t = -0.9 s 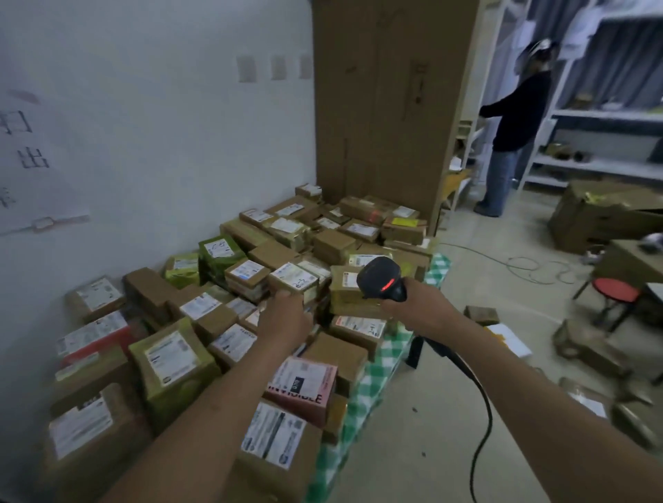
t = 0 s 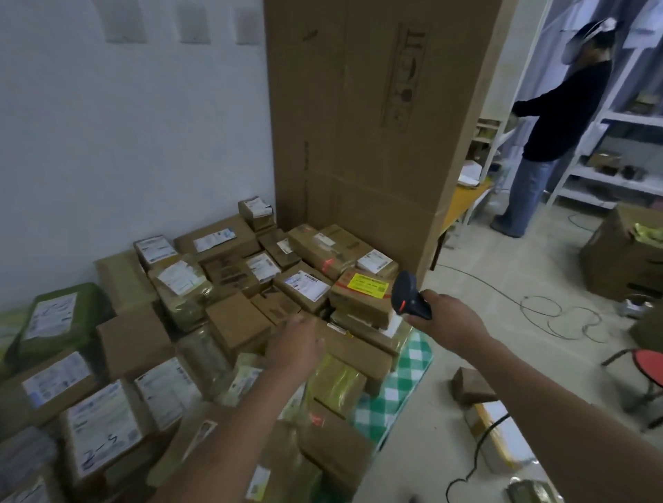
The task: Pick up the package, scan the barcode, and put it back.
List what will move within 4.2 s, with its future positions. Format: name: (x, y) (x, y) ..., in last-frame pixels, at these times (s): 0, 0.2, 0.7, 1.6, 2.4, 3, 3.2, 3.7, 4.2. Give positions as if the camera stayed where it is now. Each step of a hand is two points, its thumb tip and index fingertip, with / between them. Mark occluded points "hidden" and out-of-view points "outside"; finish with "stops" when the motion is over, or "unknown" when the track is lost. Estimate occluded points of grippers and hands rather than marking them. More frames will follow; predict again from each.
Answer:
black handheld barcode scanner: (408, 297) (415, 267) (412, 260) (406, 270) (413, 277) (389, 295) (386, 294) (389, 298) (383, 299)
cardboard box with yellow sticker and red tape: (364, 294) (364, 294) (354, 294) (340, 318) (336, 322) (341, 317) stops
left hand: (322, 336)/(312, 318) (359, 302)/(344, 284) (404, 289)/(387, 272) (405, 304)/(387, 303) (394, 298)/(381, 294) (377, 289)/(348, 285) (379, 290)/(348, 288) stops
right hand: (405, 315)/(421, 306) (416, 281)/(425, 275) (418, 270)/(421, 269) (411, 278)/(410, 280) (417, 285)/(417, 284) (396, 305)/(398, 299) (393, 301)/(394, 298) (396, 303)/(400, 303) (388, 303)/(389, 303)

